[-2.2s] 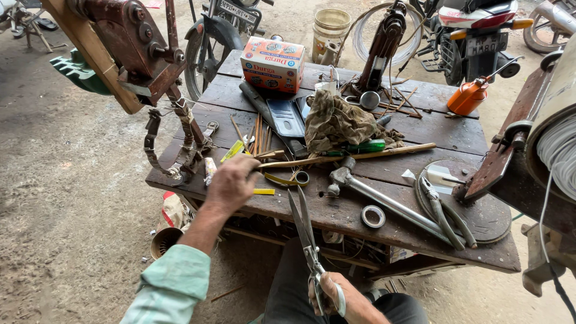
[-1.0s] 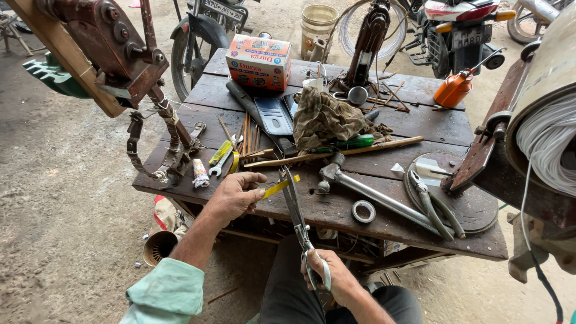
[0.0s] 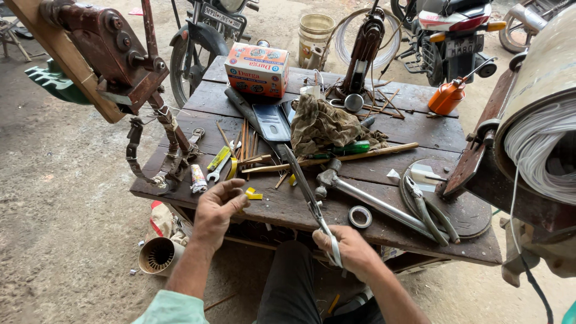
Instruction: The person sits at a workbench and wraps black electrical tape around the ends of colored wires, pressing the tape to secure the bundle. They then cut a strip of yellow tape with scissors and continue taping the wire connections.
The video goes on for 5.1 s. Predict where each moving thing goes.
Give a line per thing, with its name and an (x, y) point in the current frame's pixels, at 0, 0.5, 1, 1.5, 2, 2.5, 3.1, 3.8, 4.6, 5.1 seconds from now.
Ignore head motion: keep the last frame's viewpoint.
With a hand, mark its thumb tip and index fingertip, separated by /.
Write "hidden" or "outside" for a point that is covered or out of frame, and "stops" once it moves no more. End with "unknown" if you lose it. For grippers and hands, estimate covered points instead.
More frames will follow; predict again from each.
large steel scissors: (316, 211) (346, 168) (372, 179) (387, 169) (397, 178) stops
black tape strip with yellow backing: (253, 193) (289, 218) (300, 187) (322, 224) (351, 235) (393, 266) (386, 295) (395, 309) (400, 315) (400, 316)
left hand: (245, 198)/(244, 184) (283, 224)/(281, 203) (297, 197)/(286, 156) (318, 230)/(313, 190) (345, 248)/(350, 215) (375, 283)/(375, 257) (379, 285)/(384, 289) (392, 308)/(393, 312) (398, 314)/(397, 317) (398, 316)/(397, 318)
right hand: (314, 234)/(323, 251) (350, 187)/(362, 181) (386, 201)/(390, 194) (390, 196)/(398, 192) (372, 243)/(344, 246) (394, 268)/(387, 253) (393, 301)/(388, 296) (406, 315)/(400, 303) (410, 315)/(415, 309) (410, 317)/(420, 310)

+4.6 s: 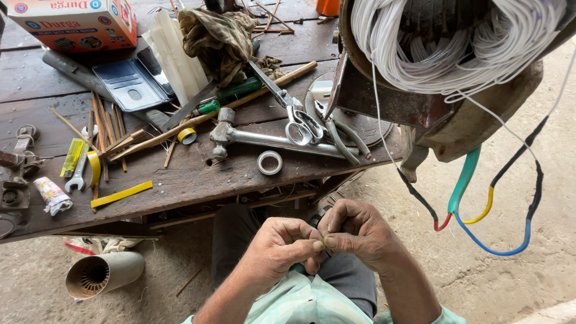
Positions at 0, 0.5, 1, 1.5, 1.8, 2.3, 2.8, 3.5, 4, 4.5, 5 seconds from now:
black tape strip with yellow backing: (323, 244) (323, 244) (326, 243) (326, 241) (322, 240) (314, 232) (318, 237) (320, 229) (347, 220) (363, 244) (365, 245)
left hand: (319, 245)/(320, 248) (320, 247)/(321, 248) (323, 243)/(324, 245) (325, 244)/(323, 245) (319, 245)/(319, 246) (313, 240)/(309, 242) (316, 243)/(309, 241) (320, 246)/(318, 228) (298, 221)/(303, 220) (363, 259)/(363, 247) (368, 256)/(362, 243)
right hand: (331, 240)/(336, 232) (332, 242)/(341, 230) (334, 238)/(342, 226) (332, 239)/(346, 223) (329, 240)/(340, 225) (326, 243)/(323, 233) (324, 242)/(324, 236) (330, 233)/(326, 229) (392, 220)/(394, 218) (380, 266)/(365, 236) (361, 255)/(355, 249)

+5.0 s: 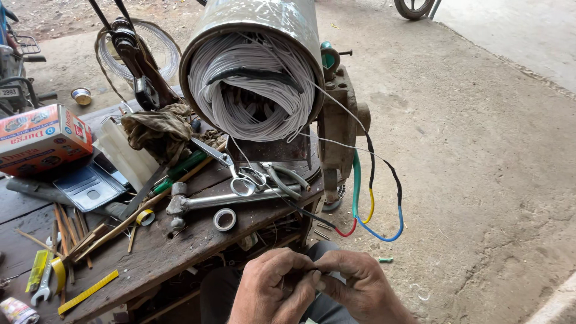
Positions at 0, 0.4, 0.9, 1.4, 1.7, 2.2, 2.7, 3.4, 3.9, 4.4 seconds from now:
black tape strip with yellow backing: (316, 271) (395, 306) (381, 309) (407, 238) (381, 168) (309, 208) (288, 225) (247, 224) (241, 223) (238, 224)
bundle of colored wires: (357, 219) (357, 219) (337, 218) (332, 225) (329, 224) (253, 226) (230, 216) (219, 218) (237, 225) (234, 224)
wound motor stator on swivel vise: (255, 63) (255, 63) (255, 63) (255, 63) (261, 55) (230, 39) (222, 24) stops
left hand: (316, 279)/(311, 270) (327, 286)/(313, 266) (332, 258)/(326, 225) (323, 256)/(323, 241) (318, 267)/(317, 259) (197, 228)/(215, 227) (271, 244)/(225, 196) (221, 225)/(212, 207) (224, 247)/(216, 212) (226, 240)/(226, 210)
right hand: (317, 282)/(313, 278) (419, 300)/(402, 294) (380, 305)/(371, 309) (439, 205)/(414, 195) (383, 179)/(370, 170) (328, 205)/(315, 196) (304, 220)/(293, 218) (276, 192)/(263, 203) (258, 220)/(256, 219) (245, 221)/(242, 218)

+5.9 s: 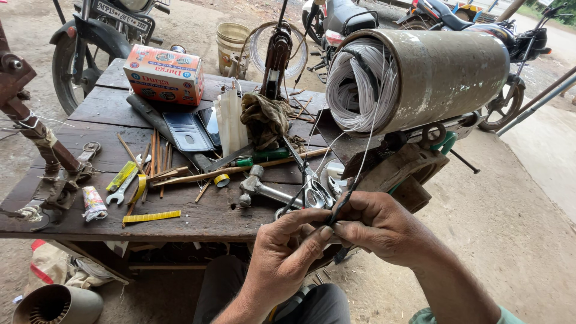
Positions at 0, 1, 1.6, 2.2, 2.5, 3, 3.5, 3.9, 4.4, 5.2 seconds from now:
black tape strip with yellow backing: (335, 230) (338, 239) (321, 218) (327, 209) (328, 222) (330, 227) (330, 226) (345, 226) (328, 211) (336, 228)
bundle of colored wires: (328, 223) (328, 221) (312, 218) (323, 218) (330, 224) (328, 222) (326, 220) (326, 219) (331, 217) (325, 219)
left hand: (327, 236)/(332, 216) (329, 226)/(322, 217) (331, 230)/(323, 218) (321, 221)/(322, 211) (323, 232)/(330, 217) (317, 233)/(326, 217) (314, 231)/(323, 217) (322, 227)/(319, 220) (334, 218)/(326, 207) (315, 225)/(321, 215)
right hand: (343, 226)/(333, 225) (351, 259)/(345, 255) (313, 205)/(319, 208) (344, 207)/(346, 215) (337, 239)/(344, 202) (329, 246)/(347, 188) (341, 241)/(328, 235) (365, 239)/(353, 240) (307, 188)/(313, 185) (331, 247)/(346, 199)

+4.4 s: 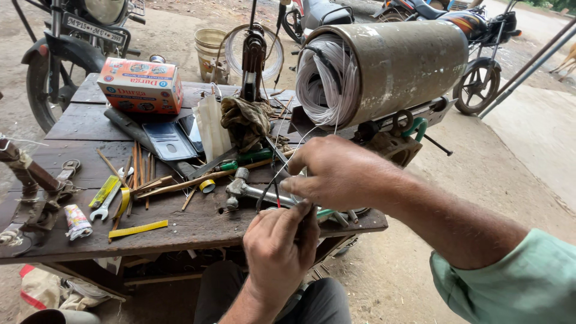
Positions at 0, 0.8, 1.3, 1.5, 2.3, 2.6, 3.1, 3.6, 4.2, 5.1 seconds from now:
black tape strip with yellow backing: (308, 205) (317, 221) (318, 224) (319, 216) (310, 212) (312, 200) (318, 215) (322, 210) (314, 192) (295, 181)
left hand: (314, 212)/(306, 202) (296, 221)/(303, 210) (299, 224)/(296, 212) (299, 225)/(297, 217) (313, 220)/(305, 213) (310, 213)/(305, 201) (300, 224)/(308, 206) (305, 221)/(309, 209) (317, 211)/(314, 194) (309, 204)/(302, 185)
right hand: (285, 185)/(293, 181) (313, 240)/(325, 192) (345, 222)/(333, 219) (335, 228)/(322, 201) (308, 201)/(308, 200) (324, 178)/(332, 195) (313, 241)/(315, 170) (335, 224)/(324, 213) (338, 182)/(333, 182) (316, 182)/(312, 174)

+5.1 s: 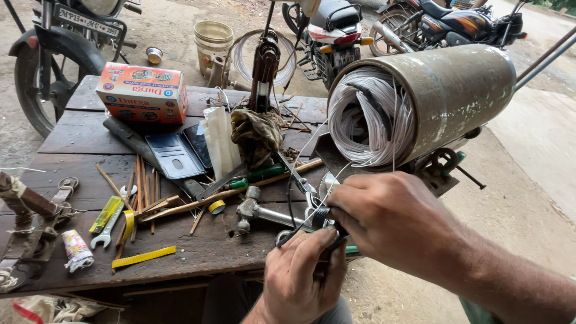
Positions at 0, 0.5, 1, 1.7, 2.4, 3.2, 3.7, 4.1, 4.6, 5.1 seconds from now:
black tape strip with yellow backing: (322, 217) (341, 254) (336, 224) (351, 233) (332, 231) (339, 225) (331, 207) (334, 220) (328, 202) (324, 215)
bundle of colored wires: (338, 245) (337, 256) (342, 246) (336, 251) (329, 255) (329, 254) (342, 250) (328, 253) (337, 250) (327, 251)
left hand: (338, 244)/(333, 226) (326, 251)/(335, 246) (340, 242)/(330, 224) (327, 248)/(326, 228) (326, 236)/(331, 225) (330, 230)/(333, 220) (332, 225)/(330, 207) (326, 223)/(330, 213) (333, 215)/(326, 202) (317, 215)/(327, 206)
right hand: (343, 217)/(339, 207) (338, 235)/(321, 216) (338, 220)/(341, 213) (342, 227)/(333, 213) (331, 225)/(320, 206) (346, 213)/(325, 200) (321, 193)/(330, 188) (335, 208)/(324, 197) (324, 189)/(322, 180) (325, 216)/(323, 209)

